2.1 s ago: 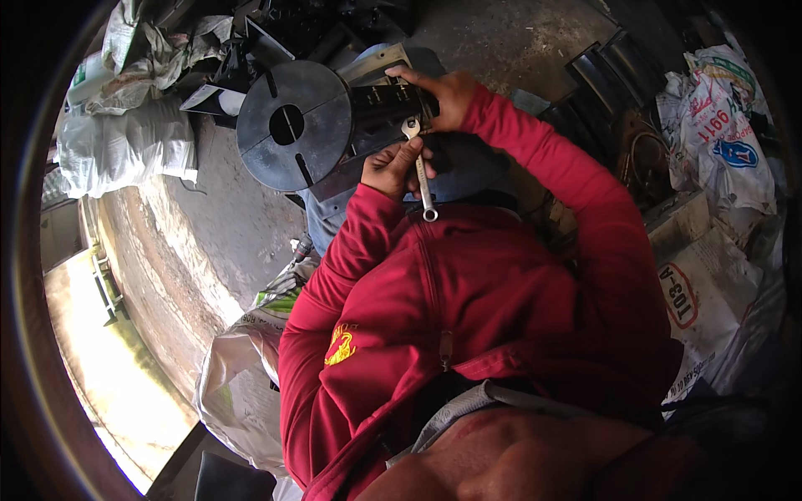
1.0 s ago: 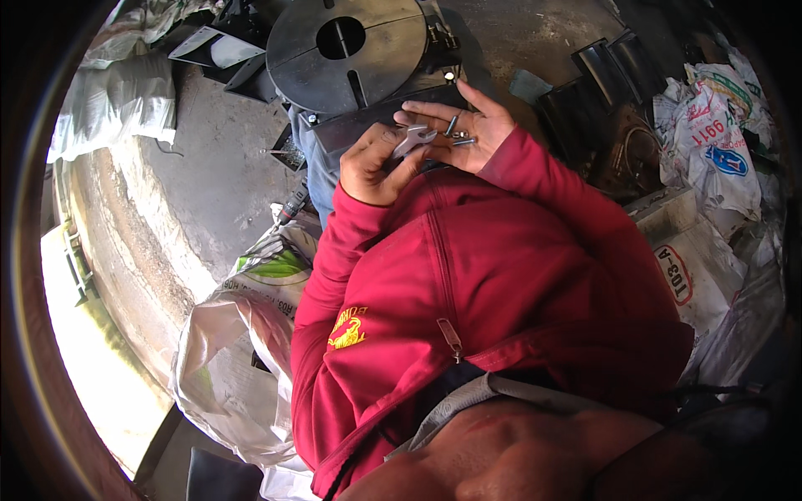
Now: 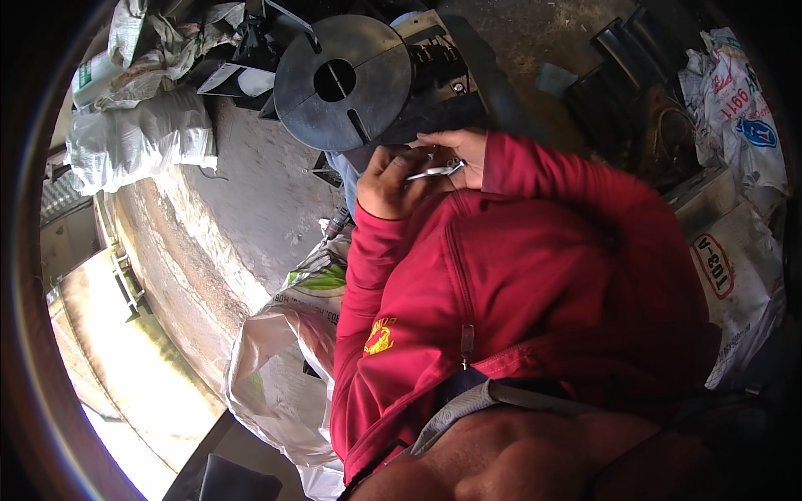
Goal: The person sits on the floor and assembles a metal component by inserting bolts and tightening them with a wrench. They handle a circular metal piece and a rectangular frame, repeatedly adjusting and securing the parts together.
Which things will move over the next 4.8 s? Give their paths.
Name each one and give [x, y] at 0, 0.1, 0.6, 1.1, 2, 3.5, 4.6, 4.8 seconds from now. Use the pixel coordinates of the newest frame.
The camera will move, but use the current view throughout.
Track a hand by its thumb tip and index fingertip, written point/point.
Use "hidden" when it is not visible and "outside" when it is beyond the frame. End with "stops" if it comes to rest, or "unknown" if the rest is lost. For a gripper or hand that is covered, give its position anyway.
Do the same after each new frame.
black metal assembly with slotted disc: [366, 90] [366, 90] [367, 87] [368, 87] [353, 102] [368, 83] [376, 90] [374, 89]
silver combination wrench: [424, 174] [373, 153] [370, 155] [366, 156] hidden hidden [415, 183] [415, 183]
left hand: [418, 169]/[417, 148] [394, 150]/[386, 137] [387, 122]/[370, 112] [386, 152]/[378, 143] [449, 190]/[440, 157] [365, 164]/[350, 139] [360, 147]/[320, 108] [343, 150]/[309, 129]
right hand: [422, 136]/[408, 151] [423, 129]/[412, 140] [407, 124]/[401, 108] [397, 117]/[398, 106] [396, 115]/[403, 106] [394, 115]/[406, 103] [463, 97]/[422, 37] [461, 96]/[419, 38]

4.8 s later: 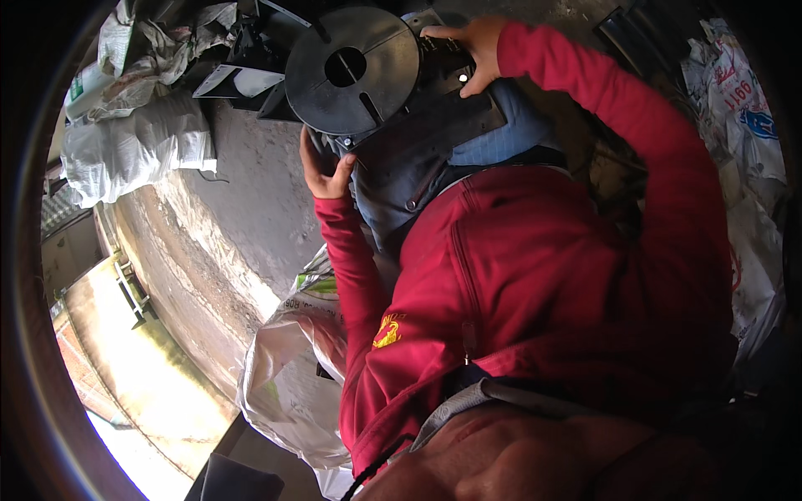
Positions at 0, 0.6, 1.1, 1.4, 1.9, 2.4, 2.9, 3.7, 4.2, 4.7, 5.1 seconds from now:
black metal assembly with slotted disc: [381, 88] [364, 94] [364, 92] [362, 93] [362, 91] [362, 93] [358, 92] [353, 96] [353, 96] [358, 94] [364, 92]
dark socket wrench: hidden hidden hidden hidden [373, 127] [366, 146] [384, 114] [375, 115] [364, 136] [351, 155] hidden
left hand: [349, 151]/[312, 131] [368, 161]/[363, 130] [369, 152]/[364, 124] [365, 153]/[359, 123] [367, 157]/[364, 122] [380, 151]/[354, 128] [385, 109]/[375, 94] [374, 111]/[364, 99] [367, 154]/[348, 134] [368, 156]/[356, 126] [375, 152]/[367, 122]
right hand: [469, 92]/[422, 33] [459, 91]/[412, 33] [461, 94]/[418, 32] [459, 94]/[416, 32] [456, 94]/[412, 33] stops

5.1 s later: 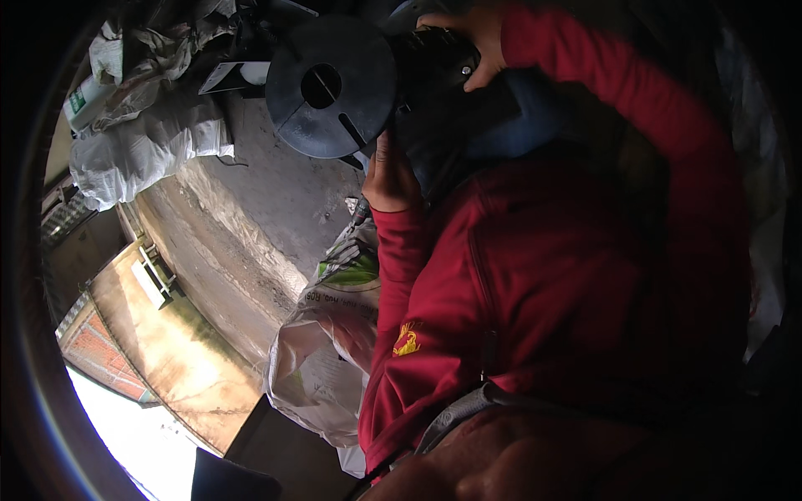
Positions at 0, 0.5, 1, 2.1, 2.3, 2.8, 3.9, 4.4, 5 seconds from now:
black metal assembly with slotted disc: [372, 86] [384, 73] [380, 78] [384, 70] [379, 69] [385, 69] [369, 83] stops
dark socket wrench: hidden hidden hidden hidden hidden [399, 129] [381, 126] [395, 113] [403, 109]
left hand: [387, 150]/[376, 122] [377, 159]/[358, 130] [400, 155]/[392, 123] [382, 160]/[368, 126] [405, 152]/[391, 119] [413, 115]/[396, 106] [388, 129]/[365, 125] [393, 120]/[377, 118] [399, 117]/[385, 111]
right hand: [470, 85]/[420, 17] [479, 76]/[421, 15] [475, 83]/[420, 22] [479, 83]/[427, 22] [473, 83]/[423, 21] [474, 82]/[425, 20] [468, 82]/[419, 27] [468, 81]/[422, 27] [453, 108]/[448, 97]

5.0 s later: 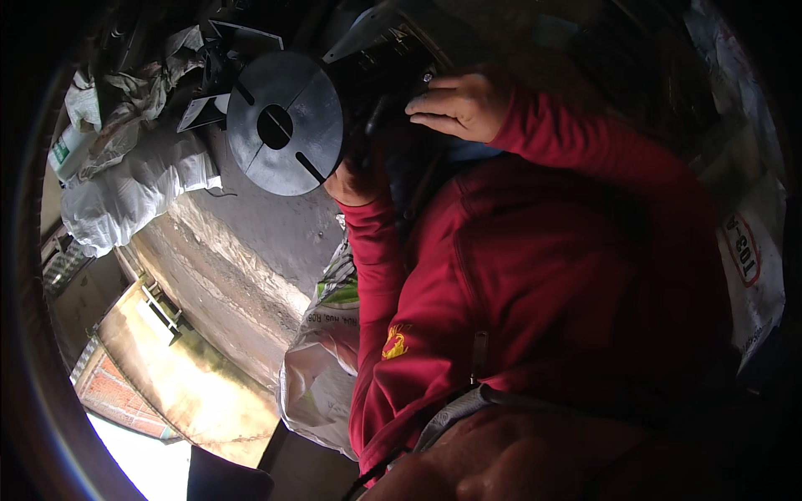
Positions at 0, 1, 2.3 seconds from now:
dark socket wrench: [372, 125] [355, 170] [354, 148]
left hand: [369, 133]/[354, 129] [361, 184]/[336, 163] [366, 142]/[339, 133]
right hand: [418, 117]/[411, 107] [370, 126]/[376, 117] [439, 94]/[383, 28]

